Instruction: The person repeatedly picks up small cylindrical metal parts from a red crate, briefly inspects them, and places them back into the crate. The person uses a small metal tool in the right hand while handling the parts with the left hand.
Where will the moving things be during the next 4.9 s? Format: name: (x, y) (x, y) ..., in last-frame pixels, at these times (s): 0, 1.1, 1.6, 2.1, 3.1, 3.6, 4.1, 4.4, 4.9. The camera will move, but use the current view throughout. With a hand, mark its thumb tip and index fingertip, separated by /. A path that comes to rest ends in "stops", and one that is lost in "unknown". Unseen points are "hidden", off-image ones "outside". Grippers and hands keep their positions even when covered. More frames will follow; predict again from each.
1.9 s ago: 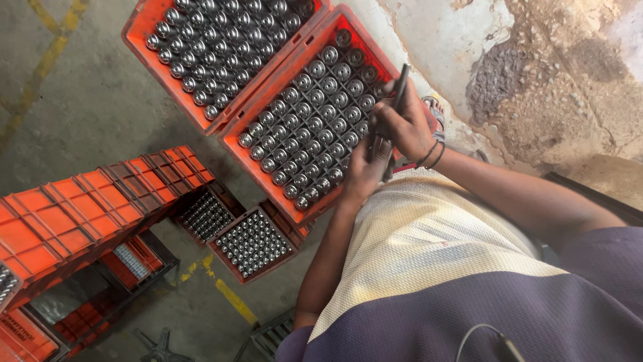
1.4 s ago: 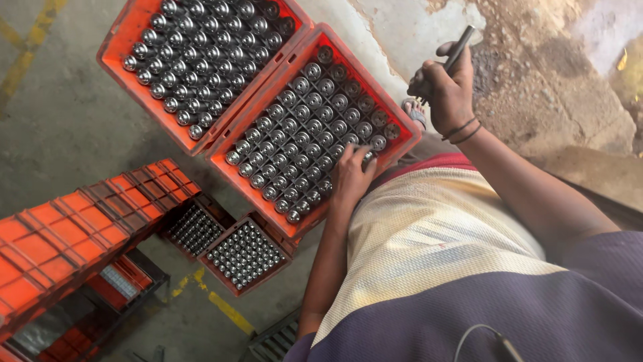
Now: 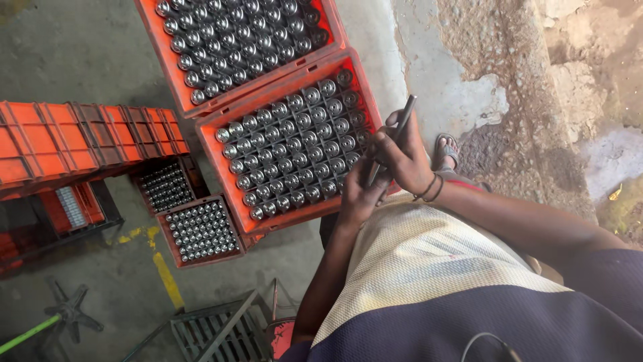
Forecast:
slim metal rod tool: (401, 123) (451, 111) (446, 114) (424, 117) (528, 75) (454, 116) (418, 121) (485, 79) (450, 109)
cylindrical steel part: (376, 173) (362, 171) hidden hidden hidden hidden hidden hidden hidden
cylindrical steel part: hidden hidden (375, 171) (391, 169) (375, 181) (379, 172) stops
cylindrical steel part: (370, 155) (370, 155) (370, 155) (370, 155) (370, 155) (359, 167) (391, 182) (368, 171) (373, 154)
left hand: (390, 172)/(386, 155) (376, 163)/(366, 165) (389, 177)/(368, 171) (403, 172)/(396, 161) (383, 184)/(376, 168) (371, 168)/(358, 161) (395, 166)/(401, 166) (382, 174)/(366, 161) (362, 166)/(345, 162)
right hand: (381, 135)/(390, 118) (430, 120)/(441, 104) (424, 124)/(436, 109) (406, 126)/(417, 111) (509, 73)/(529, 61) (434, 122)/(446, 108) (395, 132)/(408, 118) (452, 82)/(470, 67) (427, 118)/(439, 105)

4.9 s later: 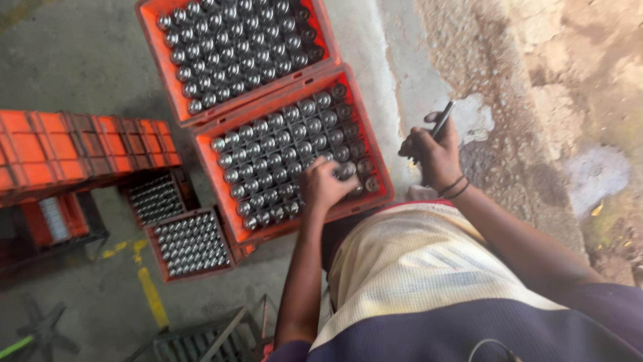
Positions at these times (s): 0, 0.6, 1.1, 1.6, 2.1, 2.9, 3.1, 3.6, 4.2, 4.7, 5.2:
slim metal rod tool: (439, 124) (415, 132) (491, 83) (437, 131) (429, 128) (468, 96) (443, 119) (432, 124) (404, 132) (404, 137) (426, 125)
cylindrical steel part: (346, 171) (379, 182) (350, 182) (349, 170) stops
cylindrical steel part: (316, 180) (316, 180) (316, 180) hidden hidden hidden hidden (319, 178) (376, 188) (368, 191) (380, 187)
left hand: (355, 177)/(338, 173) (395, 186)/(386, 172) (362, 187)/(347, 178) (347, 181)/(326, 171) (334, 181)/(342, 176) (343, 191)/(327, 175) (335, 187)/(317, 169) (329, 184)/(311, 175) (387, 178)/(387, 173) (384, 191)/(377, 173) (402, 190)/(391, 174)
right hand: (417, 131)/(428, 120) (393, 137)/(405, 125) (465, 84)/(483, 72) (418, 137)/(428, 125) (408, 134)/(418, 123) (444, 100)/(459, 89) (423, 123)/(435, 113) (411, 131)/(421, 121) (383, 144)/(393, 131) (383, 138)/(393, 126) (408, 125)/(415, 111)

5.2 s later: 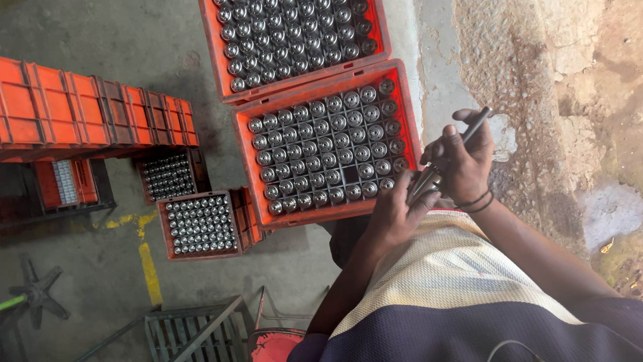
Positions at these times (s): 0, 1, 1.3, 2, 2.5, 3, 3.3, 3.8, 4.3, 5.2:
slim metal rod tool: (468, 132) (513, 116) (526, 112) (406, 139) (408, 138) (439, 99) (458, 103) (431, 125) (396, 134) (489, 88)
cylindrical steel part: (422, 185) (346, 185) (350, 174) stops
cylindrical steel part: (334, 177) (334, 178) (334, 178) (369, 194) (366, 188) (370, 197) (334, 181) stops
cylindrical steel part: (318, 180) (318, 180) (318, 180) (318, 180) (318, 180) (318, 180) (309, 182) (294, 185) (366, 177) (309, 187)
left hand: (436, 194)/(425, 177) (360, 193)/(342, 178) (347, 187)/(331, 171) (383, 195)/(371, 181) (386, 192)/(370, 179) (381, 195)/(366, 182) (341, 194)/(331, 174) (310, 186)/(301, 173) (374, 178)/(370, 162) (317, 191)/(301, 177)
right hand: (449, 129)/(458, 117) (630, 55)/(642, 43) (516, 114)/(521, 107) (384, 151)/(398, 131) (385, 143)/(400, 124) (415, 109)/(428, 92) (437, 110)/(449, 96) (414, 132)/(420, 123) (377, 139)/(387, 124) (466, 92)/(478, 80)

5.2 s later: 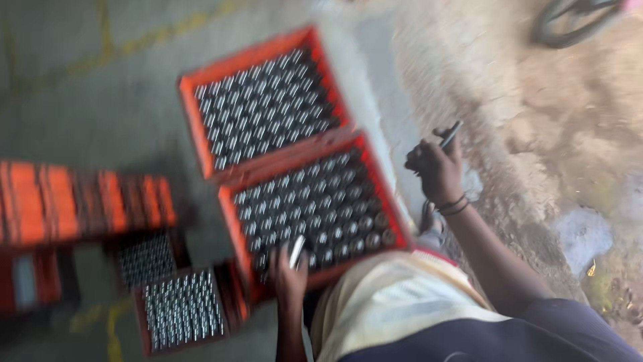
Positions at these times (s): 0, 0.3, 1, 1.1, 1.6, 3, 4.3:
slim metal rod tool: (445, 140) (426, 168) (386, 178) (377, 182) (424, 140) (377, 188) (411, 165)
cylindrical steel part: (297, 251) (308, 242) stops
cylindrical steel part: (295, 250) (297, 251) (337, 240) (357, 236) (308, 252) (292, 248) (292, 248)
cylindrical steel part: (275, 255) (275, 255) (275, 255) (275, 255) (275, 255) (355, 238) (280, 253)
left hand: (305, 254)/(287, 242) (314, 256)/(299, 246) (351, 244)/(347, 232) (370, 240)/(359, 226) (321, 252)/(307, 251) (367, 235)/(360, 222) (274, 266)/(258, 260)
right hand: (427, 145)/(434, 134) (412, 175)/(416, 161) (369, 188)/(376, 174) (360, 192)/(368, 178) (401, 148)/(410, 136) (361, 200)/(368, 182) (397, 174)/(403, 161)

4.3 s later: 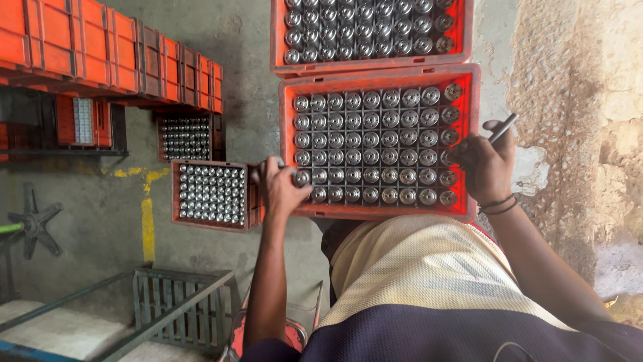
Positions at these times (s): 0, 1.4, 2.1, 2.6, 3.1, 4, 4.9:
slim metal rod tool: (497, 134) (532, 116) (482, 141) (440, 140) (602, 102) (459, 133) (552, 116)
cylindrical steel part: (302, 158) (302, 158) (301, 171) (404, 189) (303, 171) (302, 159) (302, 159)
cylindrical steel part: (320, 158) (320, 158) (320, 158) (320, 158) (320, 158) (374, 172) (316, 162)
left hand: (307, 187)/(294, 175) (319, 186)/(303, 175) (304, 175)/(302, 160) (417, 191)/(418, 177) (315, 176)/(298, 164) (380, 175)/(380, 164) (322, 168)/(310, 153)
right hand: (475, 139)/(489, 126) (503, 117)/(521, 107) (456, 143)/(469, 135) (419, 147)/(434, 136) (563, 97)/(582, 92) (436, 136)/(449, 126) (522, 118)/(539, 110)

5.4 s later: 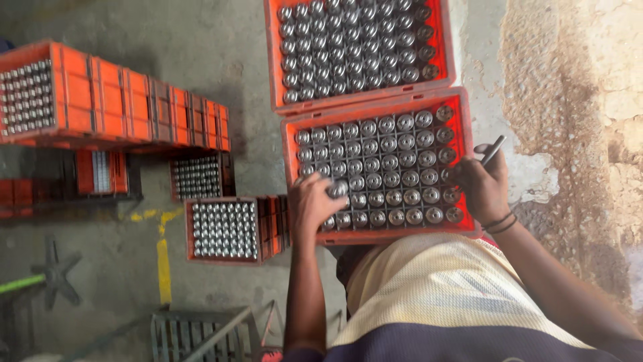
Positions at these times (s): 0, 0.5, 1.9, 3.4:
slim metal rod tool: (488, 156) (449, 155) (502, 153) (578, 130)
cylindrical steel part: (339, 188) (411, 210) hidden (337, 186)
cylindrical steel part: (357, 182) (357, 182) (353, 185) (377, 215)
left hand: (345, 193)/(329, 183) (427, 215)/(411, 199) (355, 188)/(342, 177) (390, 219)/(376, 206)
right hand: (469, 160)/(478, 149) (426, 163)/(437, 153) (478, 158)/(491, 143) (554, 119)/(569, 114)

